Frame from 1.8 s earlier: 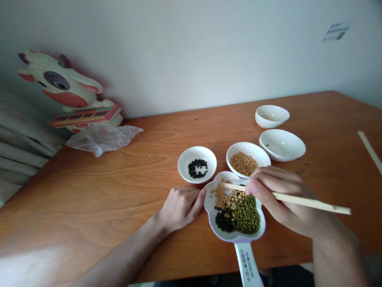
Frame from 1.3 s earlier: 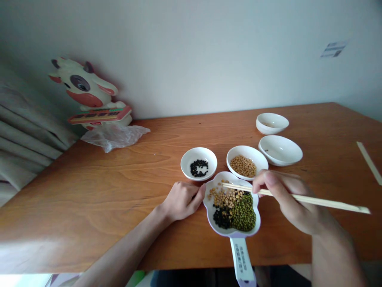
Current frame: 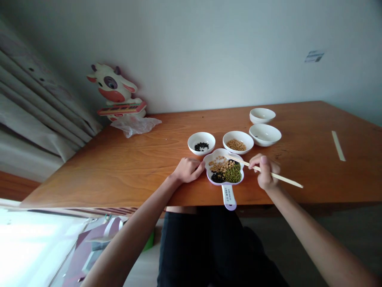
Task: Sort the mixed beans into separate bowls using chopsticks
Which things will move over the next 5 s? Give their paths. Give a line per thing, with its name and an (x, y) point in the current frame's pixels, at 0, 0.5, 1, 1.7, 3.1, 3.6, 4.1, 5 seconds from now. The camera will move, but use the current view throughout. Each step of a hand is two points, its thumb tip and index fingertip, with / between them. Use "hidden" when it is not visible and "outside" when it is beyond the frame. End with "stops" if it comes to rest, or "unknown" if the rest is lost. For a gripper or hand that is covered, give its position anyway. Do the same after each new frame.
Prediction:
pair of light wooden chopsticks: (264, 171) (269, 158) (264, 173) (264, 170) (261, 141) (252, 147) (263, 145) (259, 147)
left hand: (207, 168)/(201, 171) (206, 166)/(198, 175) (205, 166)/(197, 177) stops
right hand: (252, 165)/(250, 156) (252, 154)/(250, 146) (249, 167)/(246, 159) (272, 158)/(250, 173) (248, 127)/(248, 149) (241, 134)/(241, 154) (254, 131)/(251, 153) (249, 134)/(249, 155)

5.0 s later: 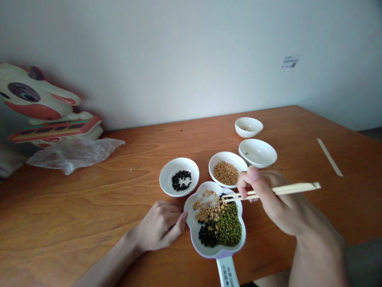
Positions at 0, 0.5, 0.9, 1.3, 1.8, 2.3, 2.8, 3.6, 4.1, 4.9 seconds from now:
pair of light wooden chopsticks: (265, 192) (269, 192) (266, 193) (264, 190) (263, 194) (252, 195) (248, 196) (248, 196) (266, 196) (254, 195)
right hand: (247, 173)/(249, 198) (252, 171)/(250, 200) (248, 171)/(249, 199) (246, 170)/(247, 198) (245, 171)/(244, 200) (229, 176)/(234, 200) (227, 177)/(232, 201) (228, 176)/(230, 200) (251, 172)/(244, 201) (233, 175)/(235, 200)

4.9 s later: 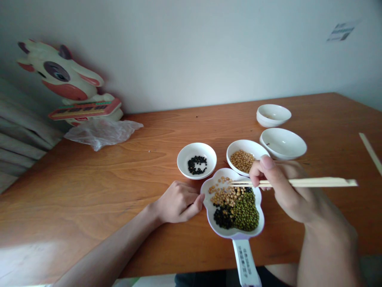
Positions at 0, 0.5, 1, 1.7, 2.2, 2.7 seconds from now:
right hand: (261, 160)/(258, 187) (263, 159)/(259, 187) (264, 161)/(260, 187) (260, 160)/(255, 187) (259, 160)/(254, 187) (283, 159)/(265, 189)

